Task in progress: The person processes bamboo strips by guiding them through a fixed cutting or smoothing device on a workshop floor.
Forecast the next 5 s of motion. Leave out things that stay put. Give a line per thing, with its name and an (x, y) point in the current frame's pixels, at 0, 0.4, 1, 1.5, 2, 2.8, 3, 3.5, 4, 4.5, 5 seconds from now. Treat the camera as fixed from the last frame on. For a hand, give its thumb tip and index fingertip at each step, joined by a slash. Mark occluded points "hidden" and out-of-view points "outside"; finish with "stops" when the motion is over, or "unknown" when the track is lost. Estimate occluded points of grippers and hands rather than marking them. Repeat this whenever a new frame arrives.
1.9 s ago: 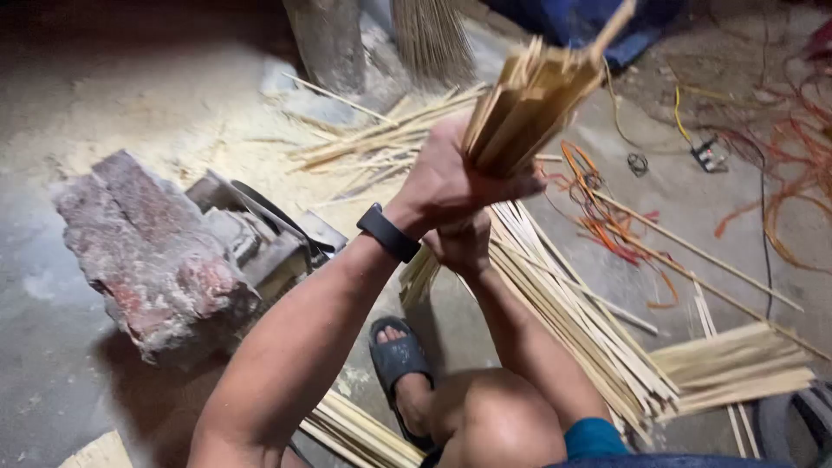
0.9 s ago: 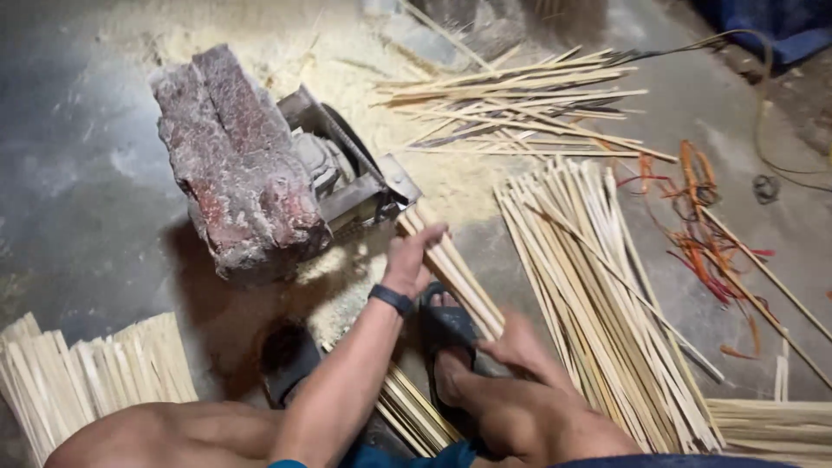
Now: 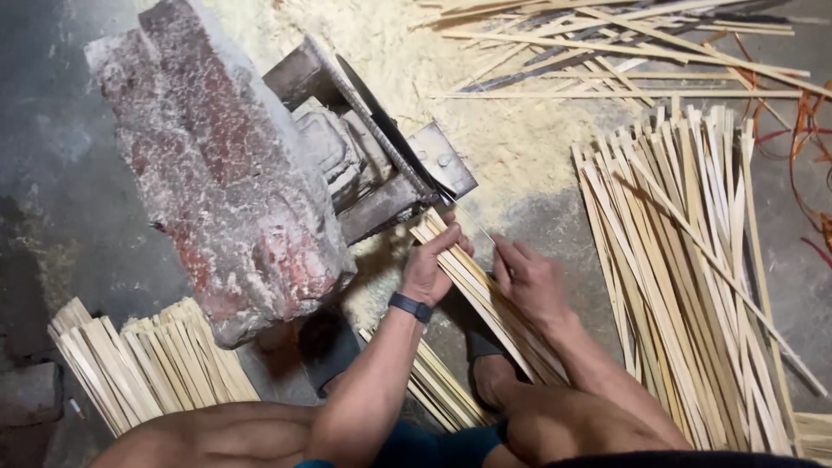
thin bamboo strip: (572, 325) (531, 289) (615, 307) stops
thin bamboo strip: hidden hidden hidden (545, 315) (545, 303) (600, 315) stops
thin bamboo strip: hidden hidden hidden hidden hidden hidden (560, 307) (538, 289) (588, 332) stops
left hand: (455, 230)/(456, 218) (455, 241)/(455, 231) (460, 240)/(466, 232) (449, 250)/(454, 223) (453, 243)/(457, 236) (453, 244)/(461, 238) (450, 241)/(460, 239) (449, 236)/(451, 232) (459, 237)/(459, 230) (448, 243)/(445, 230) (459, 239)/(468, 238)
right hand: (496, 256)/(492, 238) (470, 235)/(467, 215) (507, 270)/(503, 260) (480, 245)/(478, 235) (485, 245)/(481, 251) (495, 279)/(492, 274) (509, 268)/(504, 255) (462, 230)/(460, 213) (498, 262)/(498, 246) (461, 234)/(457, 222) (492, 273)/(488, 266)

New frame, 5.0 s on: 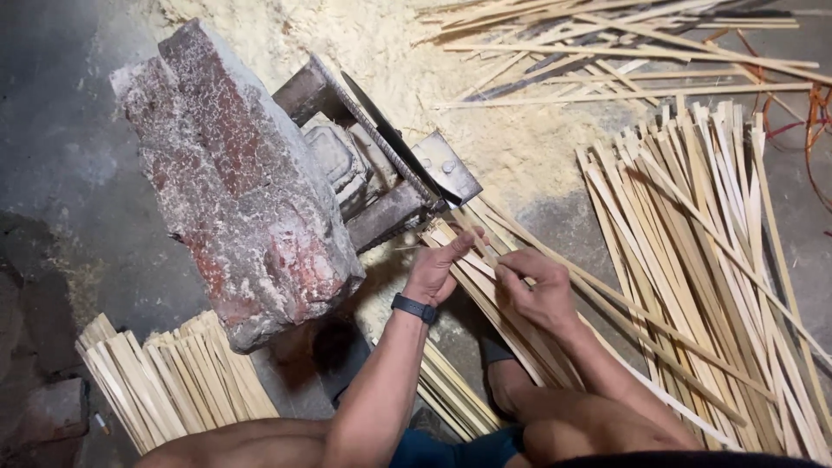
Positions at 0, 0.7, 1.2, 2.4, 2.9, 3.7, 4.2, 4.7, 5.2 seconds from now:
left hand: (467, 236)/(475, 236) (463, 248)/(459, 234) (462, 239)/(464, 236) (465, 245)/(467, 232) (460, 246)/(454, 231) (460, 245)/(458, 235) stops
right hand: (500, 268)/(496, 261) (495, 250)/(501, 245) (483, 243)/(485, 242) (503, 268)/(501, 261) (466, 233)/(464, 220) (514, 268)/(508, 251) (467, 238)/(463, 216) (505, 266)/(502, 261) (476, 238)/(473, 237)

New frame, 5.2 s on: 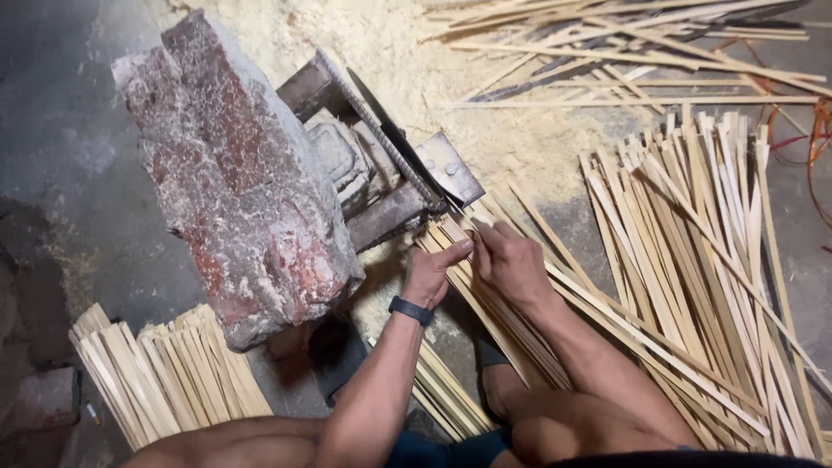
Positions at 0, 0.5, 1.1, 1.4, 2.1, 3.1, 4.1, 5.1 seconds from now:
right hand: (483, 238)/(480, 237) (507, 277)/(506, 266) (503, 255)/(504, 249) (478, 233)/(478, 223) (504, 258)/(500, 247) (496, 251)/(493, 247) (487, 247)/(482, 238) (486, 248)/(486, 237)

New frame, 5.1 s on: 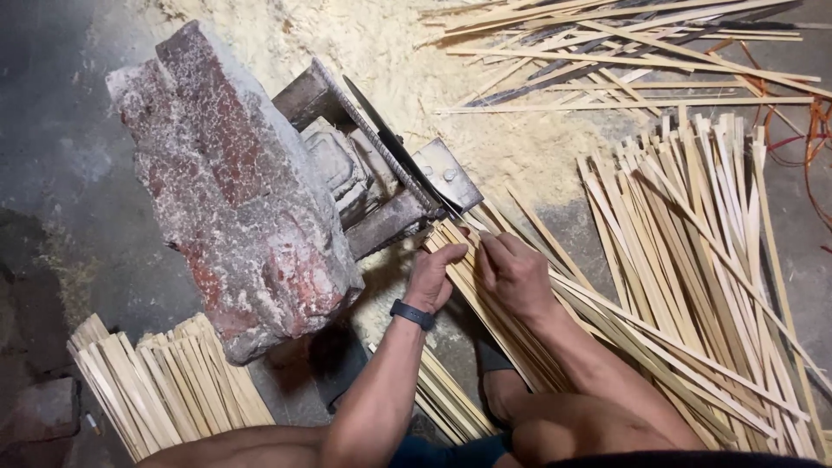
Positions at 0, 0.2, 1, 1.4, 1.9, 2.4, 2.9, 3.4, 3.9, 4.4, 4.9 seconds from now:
right hand: (481, 249)/(480, 238) (472, 235)/(471, 225) (487, 250)/(483, 238) (486, 245)/(480, 231) (489, 253)/(485, 237) (471, 240)/(469, 221) (502, 265)/(497, 245) (474, 243)/(471, 225) (496, 254)/(491, 241) (476, 241)/(471, 228) (509, 276)/(505, 264)

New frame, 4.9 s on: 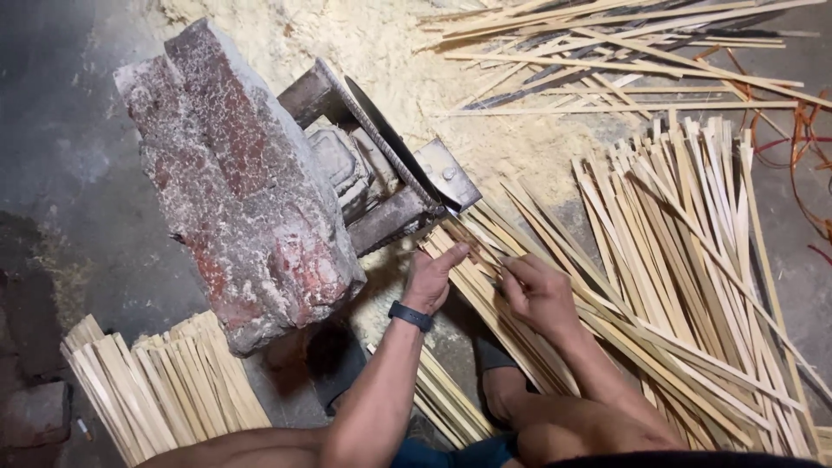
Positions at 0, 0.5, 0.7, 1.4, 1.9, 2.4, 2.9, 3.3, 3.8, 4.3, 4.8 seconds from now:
right hand: (504, 274)/(500, 261) (469, 240)/(465, 222) (484, 251)/(480, 236) (472, 249)/(469, 228) (501, 288)/(503, 270) (471, 248)/(470, 233) (498, 285)/(497, 273) (478, 249)/(472, 223) (500, 282)/(495, 267) (474, 253)/(469, 226) (509, 280)/(507, 273)

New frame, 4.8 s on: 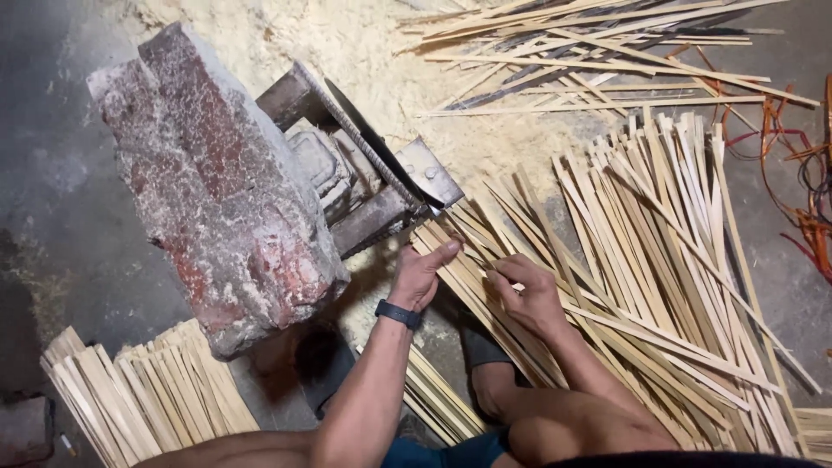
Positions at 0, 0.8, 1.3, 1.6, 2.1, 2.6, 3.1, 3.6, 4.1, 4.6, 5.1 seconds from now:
right hand: (492, 273)/(490, 266) (468, 248)/(466, 256) (473, 254)/(469, 236) (460, 242)/(458, 230) (485, 264)/(481, 250) (504, 262)/(497, 247) (463, 248)/(459, 230) (487, 281)/(492, 258) (476, 258)/(474, 240) (489, 253)/(484, 241) (464, 247)/(457, 240)

